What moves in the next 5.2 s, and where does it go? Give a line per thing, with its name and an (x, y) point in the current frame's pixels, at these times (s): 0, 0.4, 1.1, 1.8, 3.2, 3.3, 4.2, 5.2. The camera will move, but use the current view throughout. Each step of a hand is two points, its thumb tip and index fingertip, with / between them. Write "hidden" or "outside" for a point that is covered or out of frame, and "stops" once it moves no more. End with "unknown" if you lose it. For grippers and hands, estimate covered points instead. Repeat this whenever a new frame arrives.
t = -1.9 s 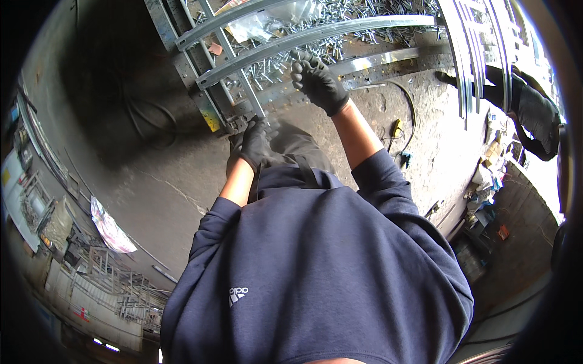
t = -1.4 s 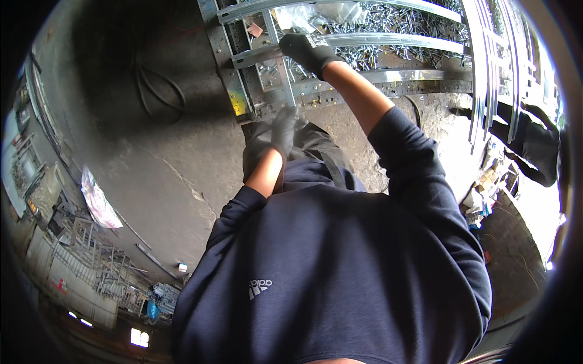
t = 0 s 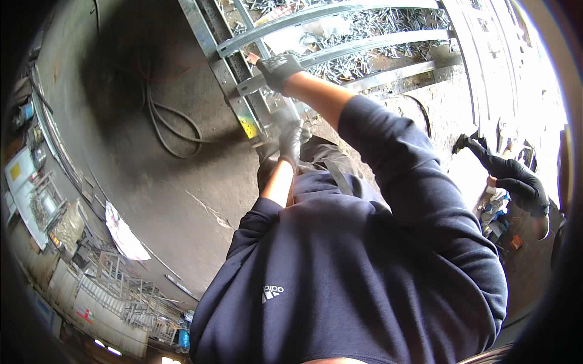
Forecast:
long thin galvanized steel bar: (244, 14) (238, 3) (259, 32) (262, 38) (235, 1) stops
long thin galvanized steel bar: hidden hidden hidden hidden hidden hidden (426, 36) (360, 147)
left hand: (300, 122)/(302, 123) (300, 117)/(302, 117) (303, 116)/(306, 121) (304, 122)/(304, 125) (210, 158)/(216, 162) (218, 173)/(219, 176) (283, 133)/(280, 125) (362, 161)/(357, 159)
right hand: (266, 71)/(259, 62) (263, 64)/(270, 60) (298, 78)/(300, 75) (288, 68)/(297, 67) (440, 128)/(437, 127) (461, 126)/(456, 124) (424, 126)/(414, 123) (364, 249)/(361, 251)

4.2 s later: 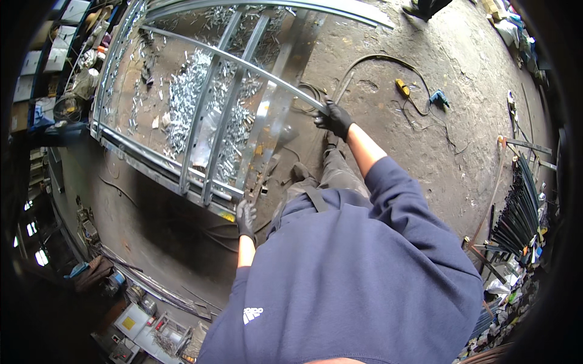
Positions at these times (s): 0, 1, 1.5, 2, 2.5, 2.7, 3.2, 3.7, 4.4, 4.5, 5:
long thin galvanized steel bar: (235, 60) (314, 172) (345, 214) (331, 213) (338, 201) (337, 201) (339, 203) (340, 200) (248, 159) (232, 158) (174, 137)
left hand: (248, 204)/(246, 200) (320, 173)/(324, 172) (266, 164)/(270, 162) (256, 163)/(259, 162) (256, 174)/(260, 170) (255, 188)/(260, 184) (256, 197)/(262, 193) (255, 197)/(258, 192) (263, 172)/(267, 165) (254, 173)/(250, 166) (192, 135)/(178, 141)
right hand: (326, 99)/(319, 106) (415, 232)/(417, 235) (413, 242)/(414, 244) (408, 248)/(411, 250) (390, 218)/(393, 224) (392, 218)/(396, 224) (385, 216)/(388, 222) (369, 211)/(372, 210) (323, 198)/(324, 194) (348, 204)/(351, 204) (275, 173)/(274, 167)

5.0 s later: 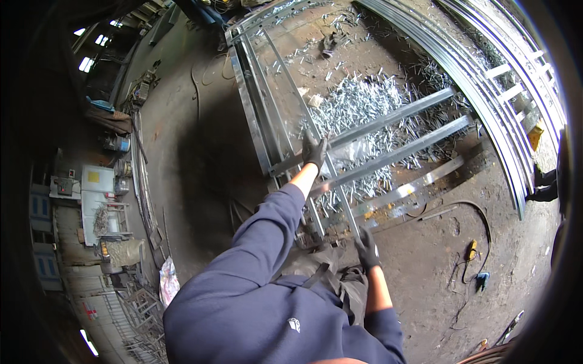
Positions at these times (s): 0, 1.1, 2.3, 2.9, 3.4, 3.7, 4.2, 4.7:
long thin galvanized steel bar: hidden hidden hidden hidden hidden hidden (438, 110) (428, 213)
left hand: (326, 139)/(308, 129) (316, 130)/(316, 132) (311, 122)/(313, 127) (315, 126)/(313, 130) (320, 145)/(315, 136) (290, 201)/(290, 191) (337, 233)/(337, 226) (428, 226)/(430, 232)
right hand: (358, 240)/(360, 234) (357, 237)/(357, 242) (353, 233)/(352, 236) (355, 234)/(352, 238) (393, 230)/(393, 227) (501, 208)/(505, 208) (467, 222)/(464, 227) (424, 331)/(418, 336)

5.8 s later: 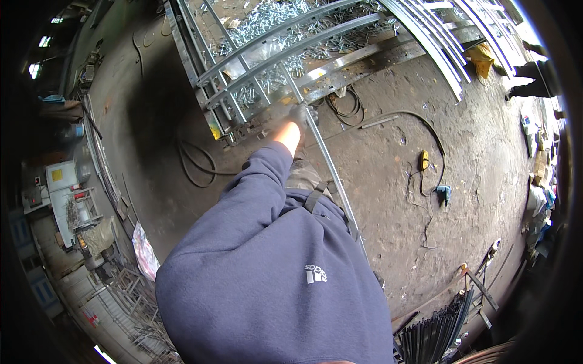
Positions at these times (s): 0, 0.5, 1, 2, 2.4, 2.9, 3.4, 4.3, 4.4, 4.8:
long thin galvanized steel bar: (337, 180) (343, 178) (340, 173) (274, 58) (265, 46) (253, 27) stops
left hand: (305, 101)/(309, 104) (300, 107)/(301, 110) (286, 123)/(290, 125) (268, 58)/(259, 49) (266, 41)/(253, 39) (262, 38)/(260, 41) (263, 41)/(260, 45) (262, 41)/(253, 41) (259, 38)/(254, 39) (262, 44)/(251, 44)
right hand: (368, 271)/(368, 279) (371, 244)/(369, 252) (369, 235)/(367, 244) (326, 155)/(328, 153) (315, 132)/(317, 139) (313, 129)/(314, 136) (312, 125)/(315, 132) (308, 117)/(306, 125) (308, 119)/(307, 127) (300, 100)/(300, 109)

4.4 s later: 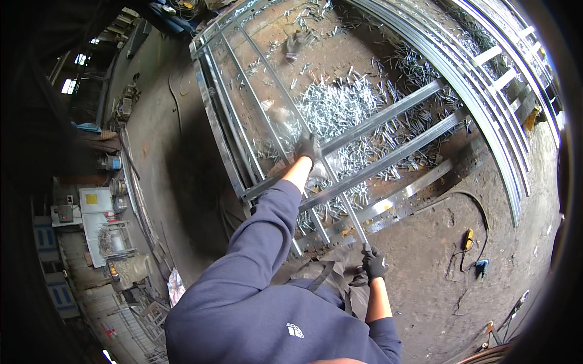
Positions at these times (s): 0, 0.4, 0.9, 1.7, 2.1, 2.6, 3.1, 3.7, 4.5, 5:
long thin galvanized steel bar: hidden hidden hidden (494, 154) (464, 141) (437, 228) (420, 307) (419, 313) (417, 289) (394, 233)
left hand: (313, 134)/(306, 133) (316, 137)/(302, 134) (309, 146)/(296, 132) (330, 247)/(326, 236) (384, 223)/(383, 215) (420, 250)/(416, 246) (389, 226)/(392, 227) (392, 225)/(393, 223) (394, 233)/(394, 231) (382, 223)/(383, 221)
right hand: (365, 244)/(363, 251) (360, 227)/(358, 232) (440, 276)/(442, 275) (490, 234)/(487, 229) (458, 221)/(456, 222) (430, 324)/(427, 329) (423, 344)/(422, 344) (418, 343)/(416, 343) (422, 317)/(418, 322) (421, 313)/(417, 317)

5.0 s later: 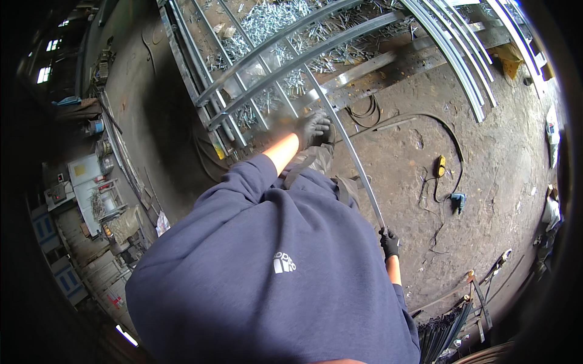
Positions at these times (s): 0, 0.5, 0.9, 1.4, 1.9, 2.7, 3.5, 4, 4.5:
long thin galvanized steel bar: (335, 123) (294, 52) (292, 49) (272, 24) (266, 16) (279, 35) (273, 24) stops
long thin galvanized steel bar: hidden hidden hidden hidden hidden hidden (399, 22) (419, 55) (396, 60)
left hand: (322, 114)/(326, 115) (299, 67)/(290, 52) (288, 34)/(274, 32) (287, 31)/(276, 36) (287, 38)/(281, 43) (279, 36)/(270, 35) (297, 154)/(293, 143) (379, 137)/(380, 137) (423, 172)/(421, 173)
right hand: (383, 227)/(380, 232) (341, 129)/(347, 121) (363, 177)/(361, 181) (343, 133)/(345, 138) (342, 133)/(343, 138) (327, 98)/(332, 104) (441, 126)/(435, 127) (441, 148)/(435, 160) (416, 182)/(411, 184)

